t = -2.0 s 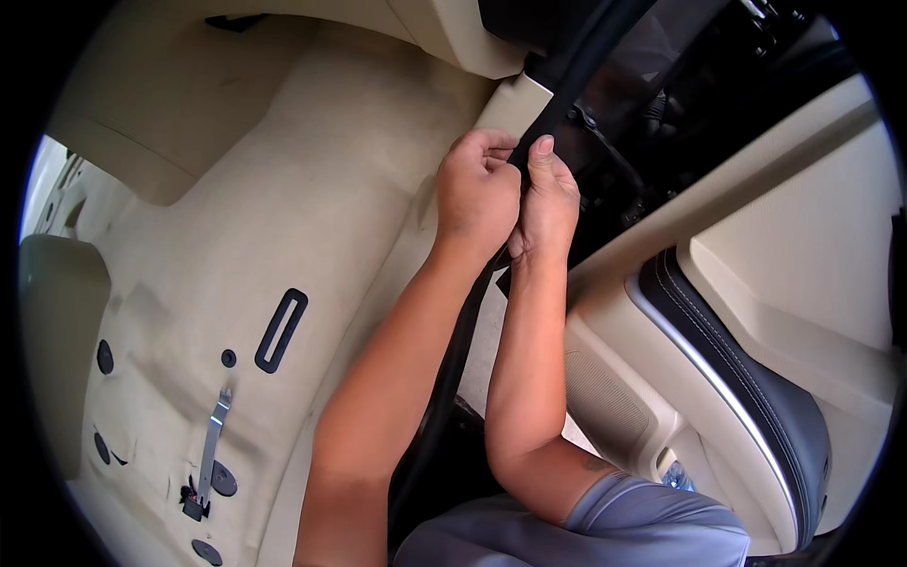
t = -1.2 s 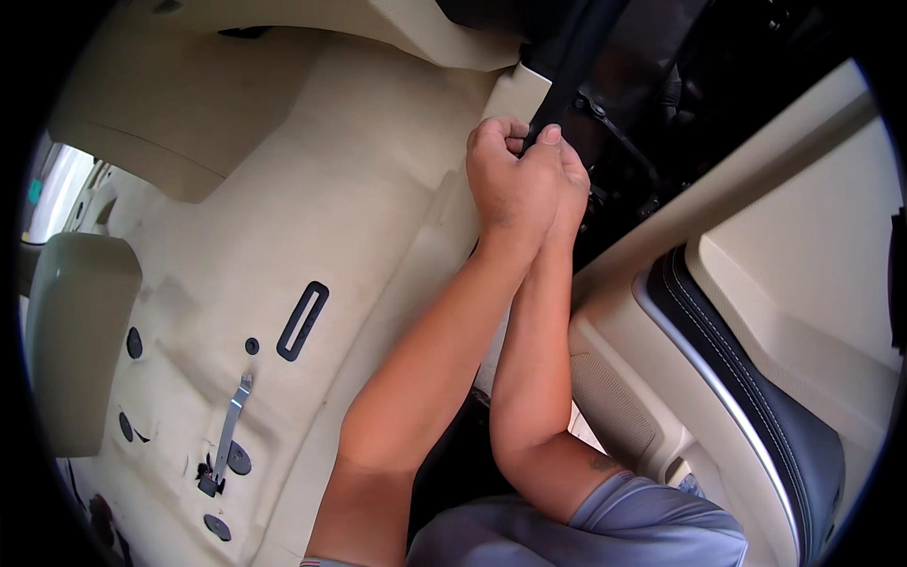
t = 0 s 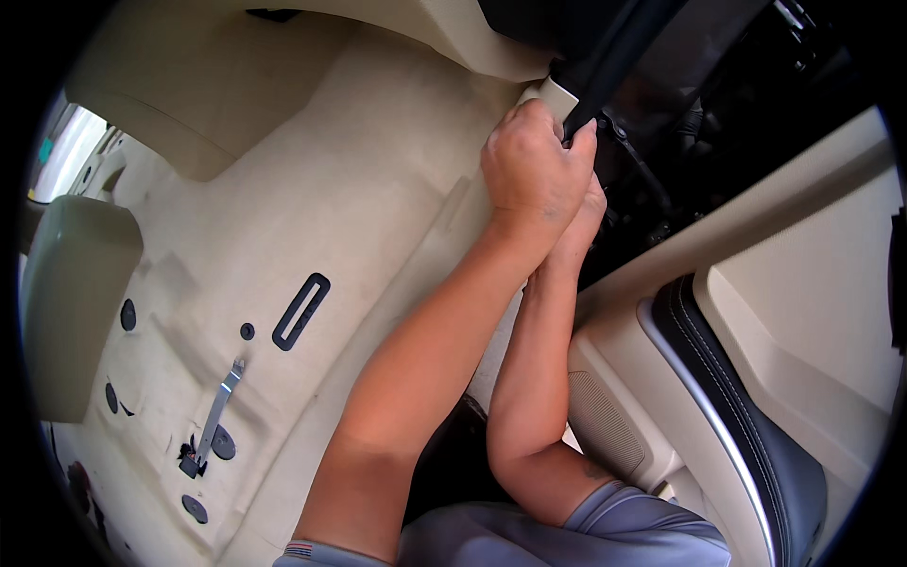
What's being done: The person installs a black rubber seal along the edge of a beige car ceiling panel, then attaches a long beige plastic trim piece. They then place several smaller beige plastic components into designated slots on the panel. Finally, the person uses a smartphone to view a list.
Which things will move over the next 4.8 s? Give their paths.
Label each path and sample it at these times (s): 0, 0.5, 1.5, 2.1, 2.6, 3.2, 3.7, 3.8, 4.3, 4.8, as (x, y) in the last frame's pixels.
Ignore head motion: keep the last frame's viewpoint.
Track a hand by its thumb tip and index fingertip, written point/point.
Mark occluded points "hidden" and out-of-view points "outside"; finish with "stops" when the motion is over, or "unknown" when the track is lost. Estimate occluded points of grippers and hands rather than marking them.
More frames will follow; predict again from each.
black rubber door seal: (578, 119) (586, 117) (542, 215) (533, 203) (499, 274) (479, 319) (444, 332) (442, 337) (491, 254) (445, 417)
left hand: (584, 130)/(551, 145) (576, 135)/(526, 93) (528, 184)/(540, 106) (536, 168)/(543, 107) (513, 177)/(494, 146) (540, 195)/(497, 156) (526, 195)/(484, 159) (516, 202)/(478, 155) (501, 293)/(462, 253) (397, 490)/(388, 475)
right hand: (553, 152)/(543, 153) (572, 141)/(542, 141) (587, 164)/(593, 169) (562, 149)/(566, 181) (490, 145)/(591, 158) (494, 277)/(483, 276) (465, 260)/(443, 279) (471, 259)/(451, 280) (484, 242)/(472, 265) (479, 258)/(471, 270)

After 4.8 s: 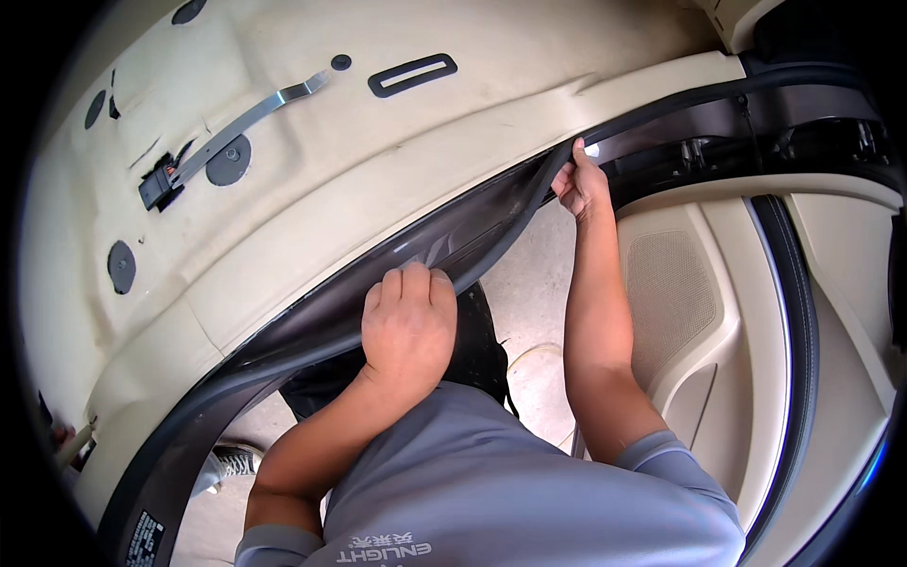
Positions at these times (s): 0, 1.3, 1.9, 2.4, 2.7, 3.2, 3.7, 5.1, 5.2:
black rubber door seal: (496, 249) (418, 233) (332, 289) (324, 294) (302, 319) (295, 341) (308, 325) (288, 328) (328, 308)
left hand: (431, 301)/(433, 275) (383, 271)/(380, 228) (276, 355)/(274, 322) (284, 357)/(279, 317) (298, 392)/(277, 380) (254, 355)/(284, 369) (287, 331)/(311, 343) (228, 382)/(217, 370) (241, 343)/(207, 329)
right hand: (576, 138)/(561, 145) (444, 198)/(443, 226) (408, 208)/(412, 226) (353, 250)/(368, 272) (336, 264)/(361, 289) (301, 318)/(328, 339) (299, 315)/(334, 350) (190, 338)/(214, 340) (208, 298)/(231, 310)

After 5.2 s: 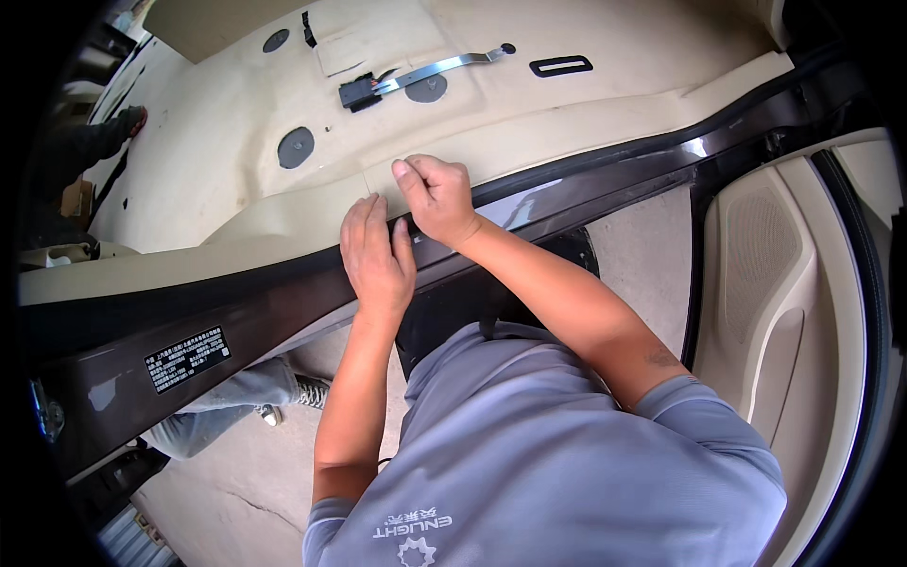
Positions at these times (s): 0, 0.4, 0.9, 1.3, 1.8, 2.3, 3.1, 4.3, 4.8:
black rubber door seal: (493, 190) (493, 190) (493, 190) (524, 184) (511, 187) (549, 172) (443, 212) (368, 240) (376, 246)
left hand: (405, 224)/(381, 200) (464, 166)/(425, 147) (485, 164)/(440, 136) (507, 197)/(475, 129) (498, 141)/(491, 130) (529, 197)/(534, 173) (412, 224)/(433, 230) (347, 252)/(364, 261) (373, 277)/(367, 279)
right hand: (406, 161)/(416, 183) (542, 129)/(548, 132) (551, 118)/(550, 120) (539, 158)/(550, 181) (541, 130)/(542, 143) (561, 158)/(553, 165) (476, 187)/(481, 206) (385, 220)/(391, 242) (383, 259)/(403, 278)

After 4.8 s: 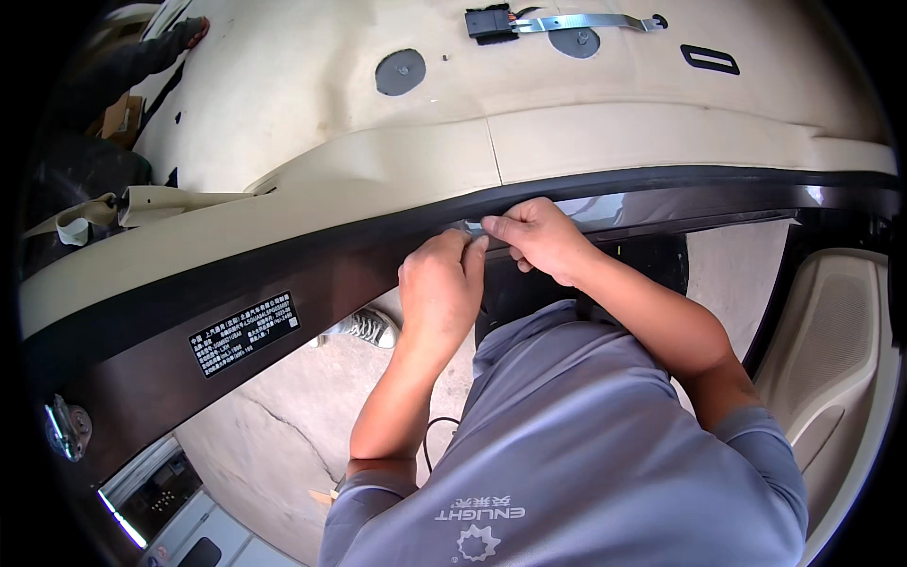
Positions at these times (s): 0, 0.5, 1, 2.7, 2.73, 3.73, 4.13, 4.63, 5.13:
black rubber door seal: (482, 203) (482, 203) (731, 171) (760, 171) (752, 172) (783, 190) stops
left hand: (475, 241)/(466, 240) (453, 205)/(454, 203) (705, 184)/(724, 117) (773, 171)/(777, 116) (769, 172)/(778, 116) (770, 180)/(777, 125) stops
right hand: (487, 219)/(506, 245) (605, 179)/(615, 188) (752, 162)/(746, 183) (774, 170)/(767, 176) (774, 169)/(767, 177) (839, 196)/(820, 197) (849, 210)/(832, 207) (852, 176)/(840, 192) unknown

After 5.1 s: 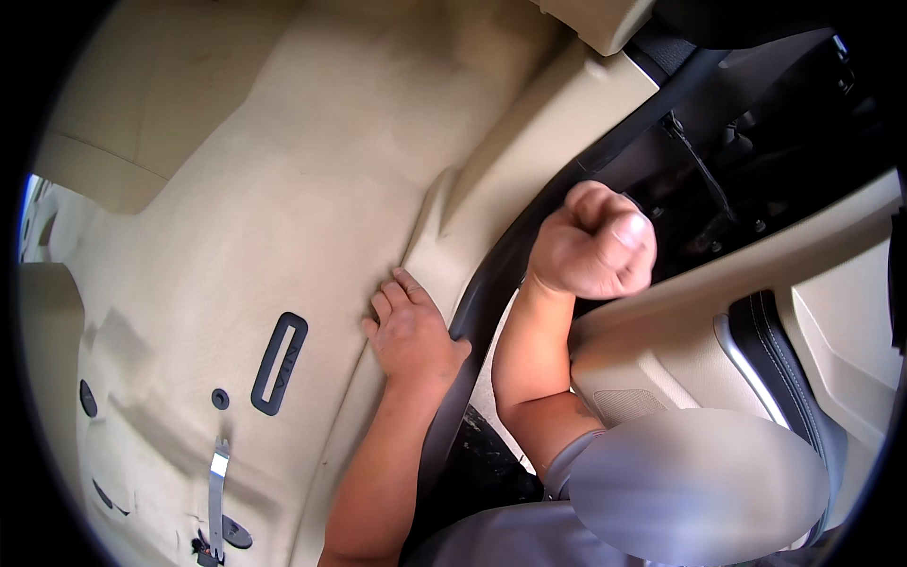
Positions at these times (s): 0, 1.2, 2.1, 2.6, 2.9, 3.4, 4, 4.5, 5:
left hand: (457, 344)/(397, 273) (459, 339)/(398, 269) (464, 338)/(406, 270) (441, 281)/(418, 257) (449, 290)/(424, 259) (449, 284)/(437, 262) (468, 166)/(451, 189) (471, 167)/(446, 203) (467, 168)/(443, 201)
right hand: (647, 233)/(609, 252) (794, 98)/(757, 101) (495, 164)/(528, 143) (241, 313)/(270, 302) (487, 104)/(528, 111) (464, 258)/(476, 257) (486, 298)/(479, 298) (481, 306)/(478, 313) (477, 307)/(474, 311)

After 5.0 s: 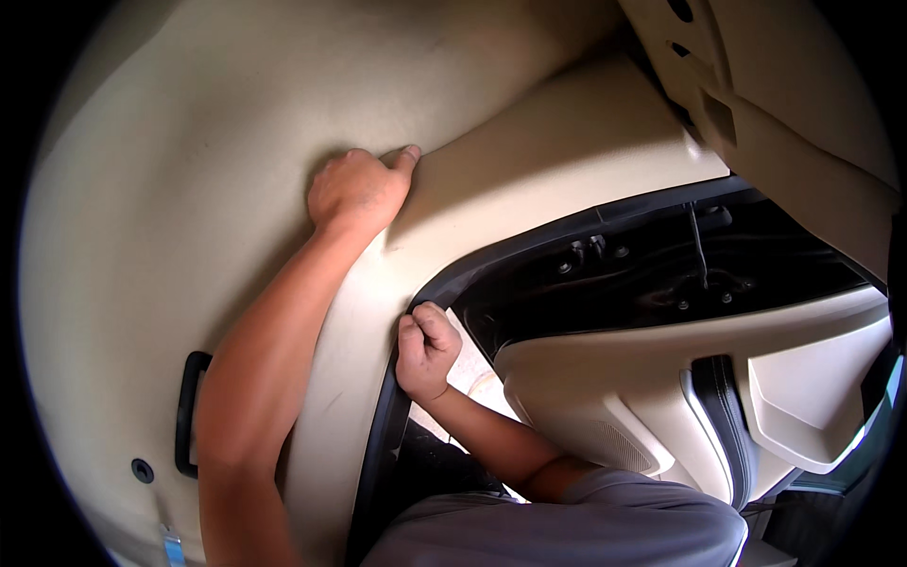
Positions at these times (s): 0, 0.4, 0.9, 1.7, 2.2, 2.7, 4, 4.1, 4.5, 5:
black rubber door seal: (393, 390) (393, 390) (393, 390) (393, 390) (393, 390) (289, 553) outside outside outside outside
left hand: (410, 153)/(370, 187) (406, 154)/(380, 178) (402, 154)/(371, 175) (338, 449)/(305, 429) outside outside outside outside outside outside
right hand: (408, 318)/(405, 323) (407, 314)/(402, 316) (406, 314)/(401, 314) (393, 277)/(391, 256) (295, 523)/(271, 505) outside outside outside outside outside

